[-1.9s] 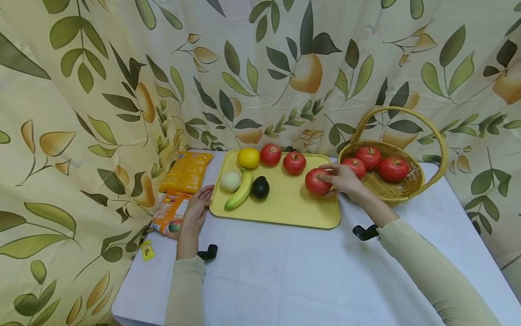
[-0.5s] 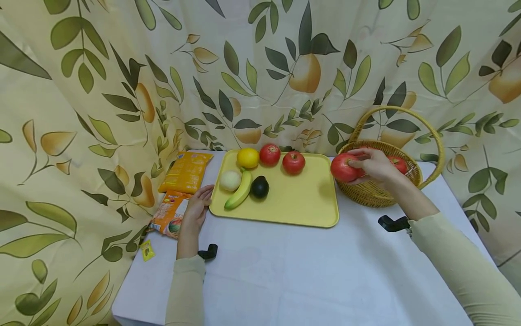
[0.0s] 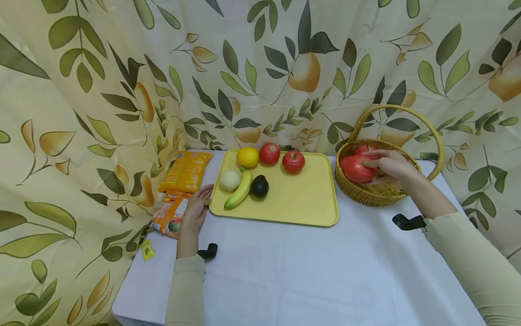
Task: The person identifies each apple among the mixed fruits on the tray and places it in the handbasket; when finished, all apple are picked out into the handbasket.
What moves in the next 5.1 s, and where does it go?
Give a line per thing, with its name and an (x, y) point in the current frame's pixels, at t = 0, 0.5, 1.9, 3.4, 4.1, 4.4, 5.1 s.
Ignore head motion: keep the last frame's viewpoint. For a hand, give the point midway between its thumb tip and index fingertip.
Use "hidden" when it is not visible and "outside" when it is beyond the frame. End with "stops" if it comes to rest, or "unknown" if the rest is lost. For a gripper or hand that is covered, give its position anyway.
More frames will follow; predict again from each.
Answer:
right hand: (371, 159) (377, 166) (368, 166) (359, 147) (338, 143) (331, 144) (316, 147)

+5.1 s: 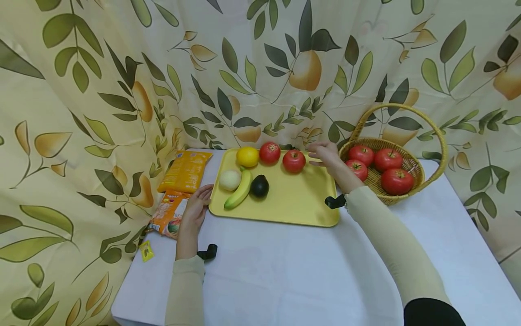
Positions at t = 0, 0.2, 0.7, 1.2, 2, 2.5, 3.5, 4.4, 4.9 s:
red apple: (294, 162) (294, 162) (294, 162) (293, 161) (297, 162) (304, 154) (317, 149) (335, 151) (344, 153)
right hand: (317, 146) (315, 149) (309, 151) (304, 153) (309, 155) (316, 146) (330, 141) (349, 142) (357, 145)

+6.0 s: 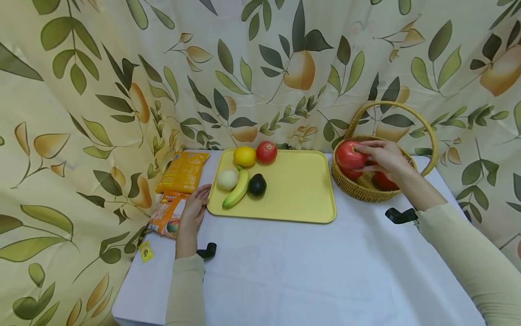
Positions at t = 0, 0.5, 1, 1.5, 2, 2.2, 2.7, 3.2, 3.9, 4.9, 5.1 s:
red apple: (352, 156) (358, 160) (365, 164) (372, 174) (372, 177) (373, 179) hidden hidden (370, 179) stops
right hand: (364, 147) (369, 152) (376, 155) (384, 163) (384, 167) (383, 169) unknown

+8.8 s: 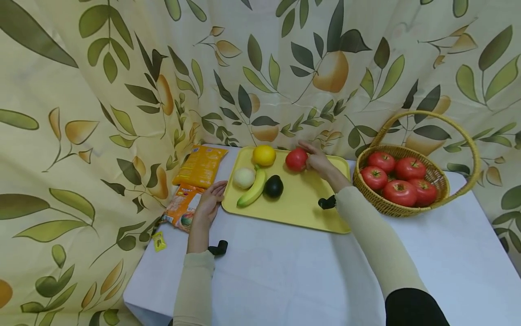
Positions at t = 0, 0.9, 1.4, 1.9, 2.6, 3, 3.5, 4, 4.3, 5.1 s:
red apple: (296, 160) (311, 174) (315, 176) (323, 171) (334, 166) (343, 162) (356, 161) (370, 160) (377, 161) (396, 162)
right hand: (311, 153) (319, 164) (324, 166) (332, 161) (344, 155) (354, 152) (367, 150) (382, 149) (391, 150) (411, 152)

